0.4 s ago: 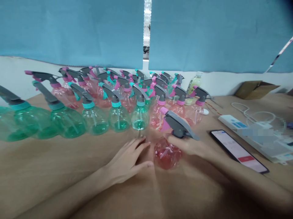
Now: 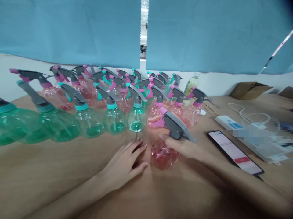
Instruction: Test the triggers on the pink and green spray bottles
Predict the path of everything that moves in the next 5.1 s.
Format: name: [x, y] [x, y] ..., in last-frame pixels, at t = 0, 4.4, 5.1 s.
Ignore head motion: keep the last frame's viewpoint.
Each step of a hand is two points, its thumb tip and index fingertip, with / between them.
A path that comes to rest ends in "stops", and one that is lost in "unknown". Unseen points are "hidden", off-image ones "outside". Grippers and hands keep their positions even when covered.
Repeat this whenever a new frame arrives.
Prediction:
pink spray bottle: [168, 145] [170, 139] [170, 139]
right hand: [162, 136]/[156, 122] [164, 131]/[159, 125] [168, 132]/[161, 118]

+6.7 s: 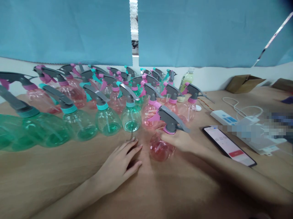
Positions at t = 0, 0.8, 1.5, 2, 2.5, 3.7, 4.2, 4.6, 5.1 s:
right hand: [159, 132]/[153, 117] [161, 133]/[156, 131] [161, 132]/[155, 133] unknown

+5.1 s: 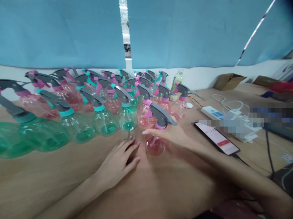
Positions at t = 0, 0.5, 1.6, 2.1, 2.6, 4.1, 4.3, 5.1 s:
pink spray bottle: [157, 134] [159, 131] [198, 101] [195, 99] [197, 98] hidden hidden hidden
left hand: [138, 158]/[139, 143] [140, 156]/[141, 143] [188, 135]/[187, 128] [189, 131]/[187, 124] [188, 133]/[187, 126] outside outside outside
right hand: [146, 132]/[147, 111] [154, 144]/[157, 123] [194, 102]/[195, 98] [192, 102]/[193, 95] [194, 105]/[197, 94] outside outside outside

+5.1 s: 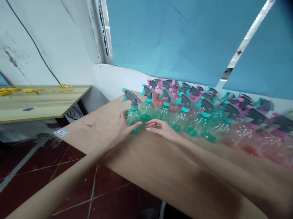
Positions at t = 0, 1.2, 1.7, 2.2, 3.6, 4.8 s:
green spray bottle: [134, 115] outside outside outside outside outside
left hand: [142, 125]/[132, 112] [263, 182]/[256, 156] [240, 168]/[235, 153] [238, 167]/[235, 154] stops
right hand: [148, 130]/[147, 124] outside outside outside/[288, 136] [292, 152]/[283, 134] outside

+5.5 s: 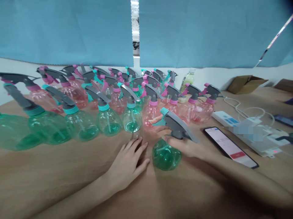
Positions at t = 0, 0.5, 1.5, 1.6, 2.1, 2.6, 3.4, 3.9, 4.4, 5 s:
right hand: [167, 139]/[158, 128] [164, 138]/[157, 119] [163, 137]/[158, 122] [164, 138]/[159, 122] [166, 137]/[162, 125] [168, 137]/[169, 131] [163, 137]/[154, 127] [164, 137]/[163, 140] [165, 137]/[157, 125] [165, 137]/[155, 128]

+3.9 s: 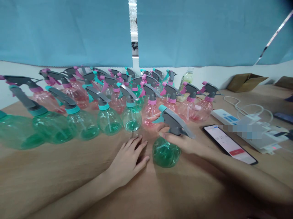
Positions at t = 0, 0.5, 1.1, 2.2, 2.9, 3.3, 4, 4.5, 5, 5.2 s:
right hand: [162, 135]/[161, 137] [163, 135]/[156, 122] [163, 135]/[154, 126] [166, 135]/[162, 126] [164, 136]/[157, 119] [164, 136]/[158, 120] [164, 134]/[158, 122] stops

